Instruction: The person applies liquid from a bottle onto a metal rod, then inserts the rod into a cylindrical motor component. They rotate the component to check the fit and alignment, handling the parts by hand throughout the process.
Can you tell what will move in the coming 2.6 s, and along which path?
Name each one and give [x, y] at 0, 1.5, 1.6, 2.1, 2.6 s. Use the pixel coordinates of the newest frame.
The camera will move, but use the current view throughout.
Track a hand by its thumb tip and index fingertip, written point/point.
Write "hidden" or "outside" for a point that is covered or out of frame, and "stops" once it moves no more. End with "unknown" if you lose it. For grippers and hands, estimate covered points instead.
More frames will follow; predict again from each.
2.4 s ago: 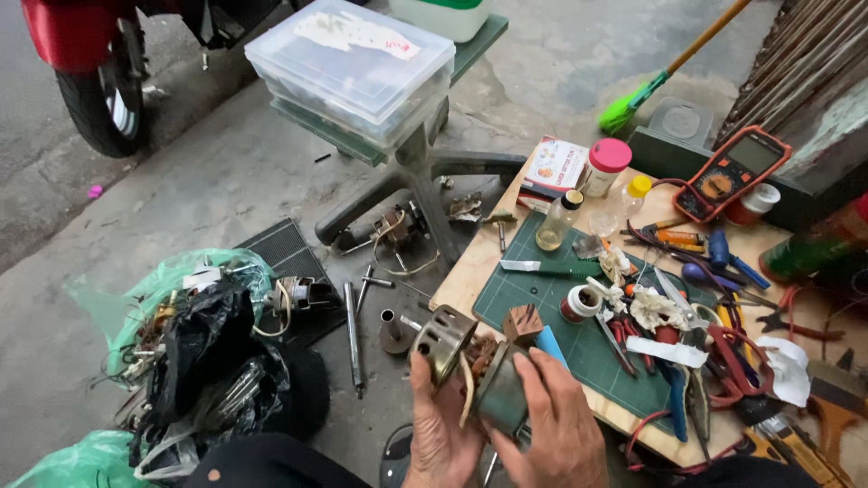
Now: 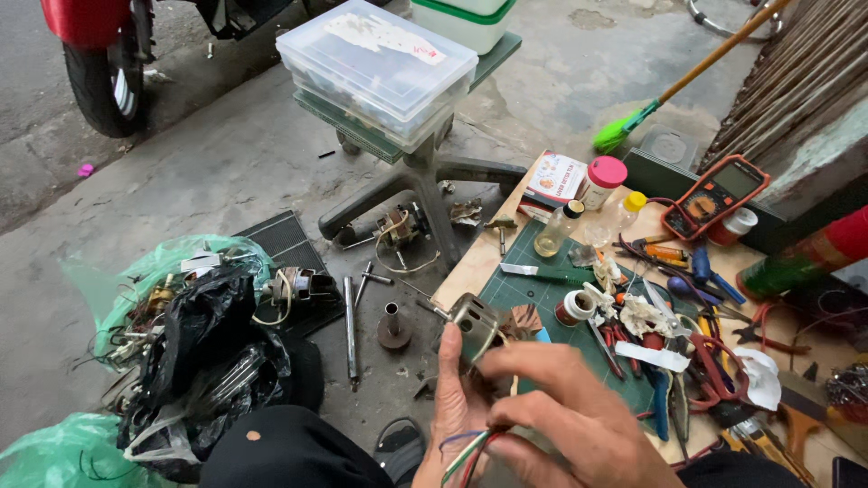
electric fan motor with wires: [486, 352] [495, 372] [496, 373] [515, 385] [509, 373]
left hand: [448, 339]/[504, 388] [457, 344]/[471, 339] [458, 341]/[479, 339] [476, 343]/[510, 349] [472, 337]/[497, 338]
right hand: [499, 453]/[493, 420] [532, 365]/[537, 374] [538, 361]/[538, 368] [553, 349]/[552, 362] [499, 427]/[531, 352]

